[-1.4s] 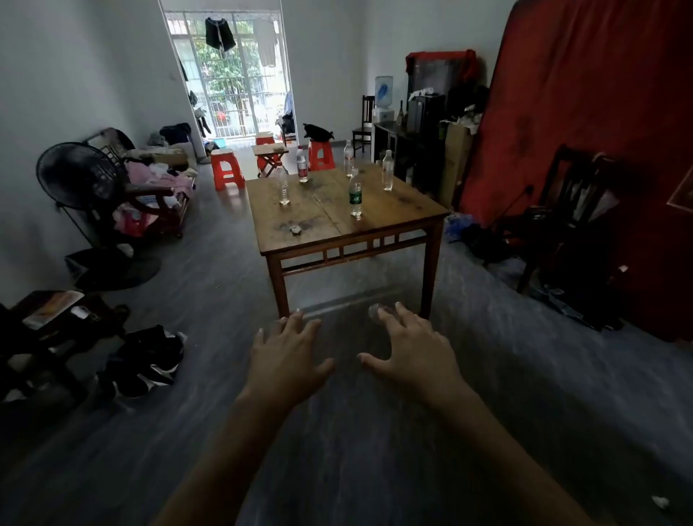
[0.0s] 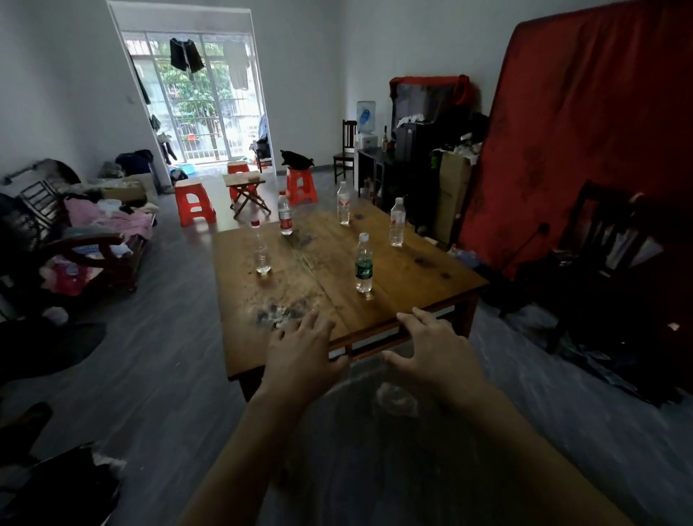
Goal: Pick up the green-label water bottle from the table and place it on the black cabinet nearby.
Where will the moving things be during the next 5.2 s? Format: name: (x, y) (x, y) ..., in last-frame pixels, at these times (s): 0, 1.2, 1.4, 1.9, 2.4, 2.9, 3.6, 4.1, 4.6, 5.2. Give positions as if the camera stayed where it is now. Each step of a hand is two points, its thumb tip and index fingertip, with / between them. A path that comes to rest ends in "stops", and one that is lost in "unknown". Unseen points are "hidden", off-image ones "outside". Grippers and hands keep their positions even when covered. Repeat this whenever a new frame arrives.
green-label water bottle: (364, 266) (364, 266) (364, 266) (364, 266) (363, 264) (368, 243) (384, 231) (391, 224) (407, 222) (490, 240)
left hand: (352, 351)/(338, 317) (347, 248)/(341, 238) (356, 246)/(347, 236) (367, 248)/(354, 236) (371, 250)/(369, 242) (377, 218)/(371, 224) (398, 196)/(388, 202) (404, 192)/(395, 197) (423, 188)/(415, 192) (513, 202)/(503, 207)
right hand: (379, 349)/(398, 306) (369, 235)/(379, 224) (374, 233)/(382, 223) (380, 235)/(382, 226) (385, 235)/(385, 227) (386, 240)/(384, 230) (394, 230)/(395, 225) (403, 219)/(403, 219) (415, 221)/(417, 220) (499, 248)/(501, 240)

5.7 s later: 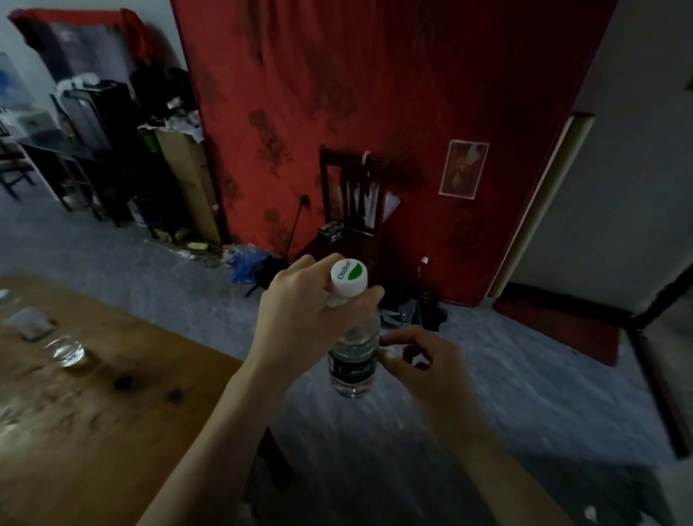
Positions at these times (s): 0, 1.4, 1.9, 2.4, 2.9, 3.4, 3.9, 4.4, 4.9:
green-label water bottle: (353, 334) (284, 142) (253, 115) (182, 114) (122, 109) (95, 96) (66, 87) (6, 83) outside
left hand: (377, 288)/(353, 294) (289, 113)/(279, 125) (253, 88)/(243, 101) (176, 90)/(171, 100) (119, 87)/(111, 99) (92, 77)/(86, 86) (63, 71)/(57, 79) (3, 65)/outside outside
right hand: (377, 353)/(379, 346) (297, 165)/(296, 161) (261, 138)/(260, 133) (190, 130)/(190, 129) (134, 124)/(135, 124) (105, 108)/(107, 109) (76, 97)/(78, 100) (21, 97)/(22, 96) (7, 99)/(9, 99)

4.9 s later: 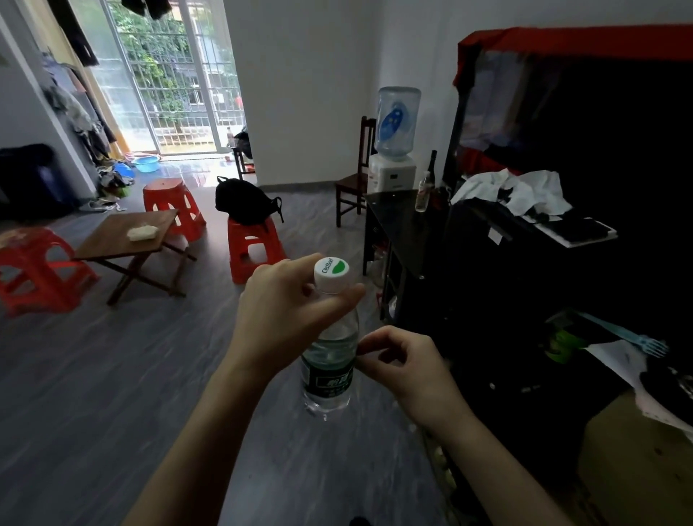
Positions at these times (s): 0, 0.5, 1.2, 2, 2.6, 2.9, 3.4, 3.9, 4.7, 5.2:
green-label water bottle: (329, 344) (357, 219) (313, 166) (332, 136) (345, 130) (355, 127) (379, 144) (401, 163) (412, 179) (414, 177)
left hand: (363, 284)/(342, 288) (380, 175)/(365, 183) (323, 134)/(315, 143) (340, 113)/(335, 121) (351, 113)/(348, 118) (358, 112)/(358, 116) (379, 130)/(385, 135) (399, 153)/(405, 154) (410, 171)/(415, 169) (412, 172)/(421, 171)
right hand: (349, 357)/(355, 353) (369, 230)/(371, 227) (321, 173)/(323, 172) (337, 144)/(337, 141) (349, 139)/(349, 135) (357, 135)/(357, 134) (379, 152)/(379, 151) (397, 170)/(398, 169) (409, 185)/(409, 184) (408, 179)/(408, 178)

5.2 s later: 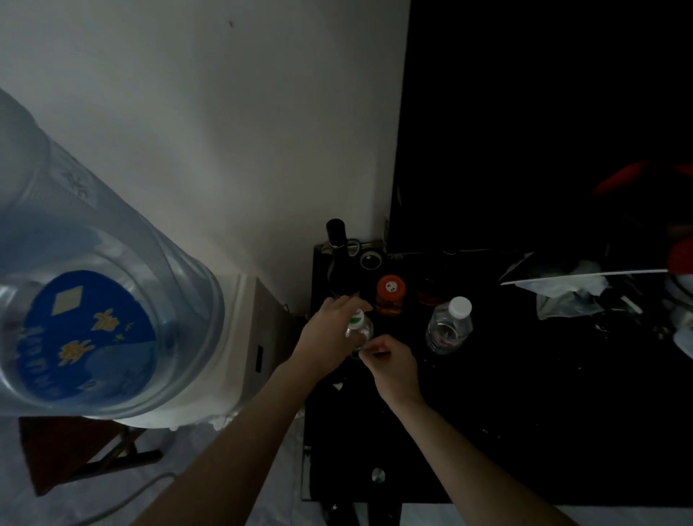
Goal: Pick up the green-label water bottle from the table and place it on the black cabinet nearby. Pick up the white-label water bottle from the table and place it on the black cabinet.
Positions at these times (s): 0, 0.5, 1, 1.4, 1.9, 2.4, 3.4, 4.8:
green-label water bottle: (357, 329) (359, 348) (359, 348) (359, 348) hidden hidden hidden hidden
left hand: (363, 336)/(368, 307) (372, 306)/(374, 279) (599, 454)/(611, 363) outside unknown
right hand: (363, 353)/(363, 354) (425, 318)/(424, 310) outside unknown

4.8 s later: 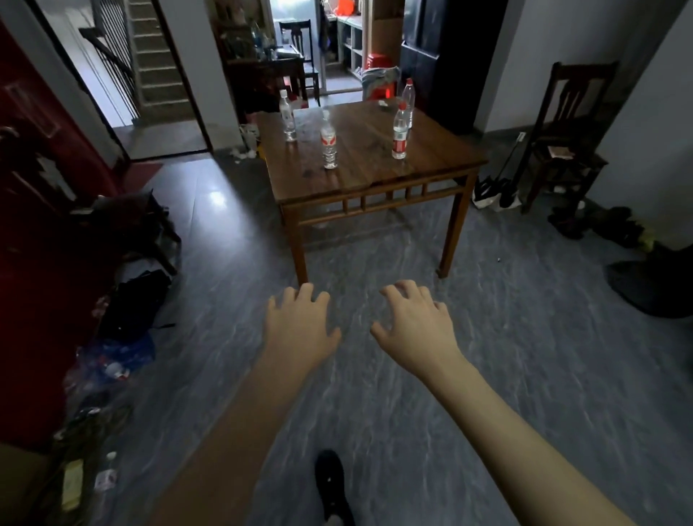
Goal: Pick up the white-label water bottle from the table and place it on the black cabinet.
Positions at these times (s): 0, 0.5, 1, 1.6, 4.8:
white-capped water bottle with white and red label: (328, 141) (328, 141) (328, 141) (328, 141) (431, 113)
left hand: (342, 322)/(328, 293) (313, 217)/(305, 199) (327, 168)/(321, 159) (334, 133)/(328, 129) (433, 76)/(439, 77)
right hand: (373, 319)/(383, 291) (329, 218)/(339, 203) (345, 167)/(352, 157) (357, 130)/(360, 123) (425, 119)/(429, 116)

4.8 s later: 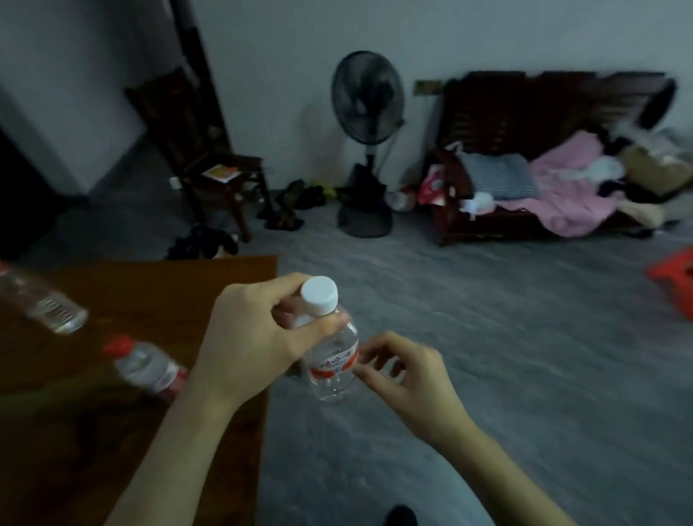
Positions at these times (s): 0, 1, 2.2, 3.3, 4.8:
white-capped water bottle with white and red label: (329, 343) outside outside hidden hidden
left hand: (355, 319)/(335, 297) outside unknown
right hand: (354, 370)/(359, 361) outside outside unknown

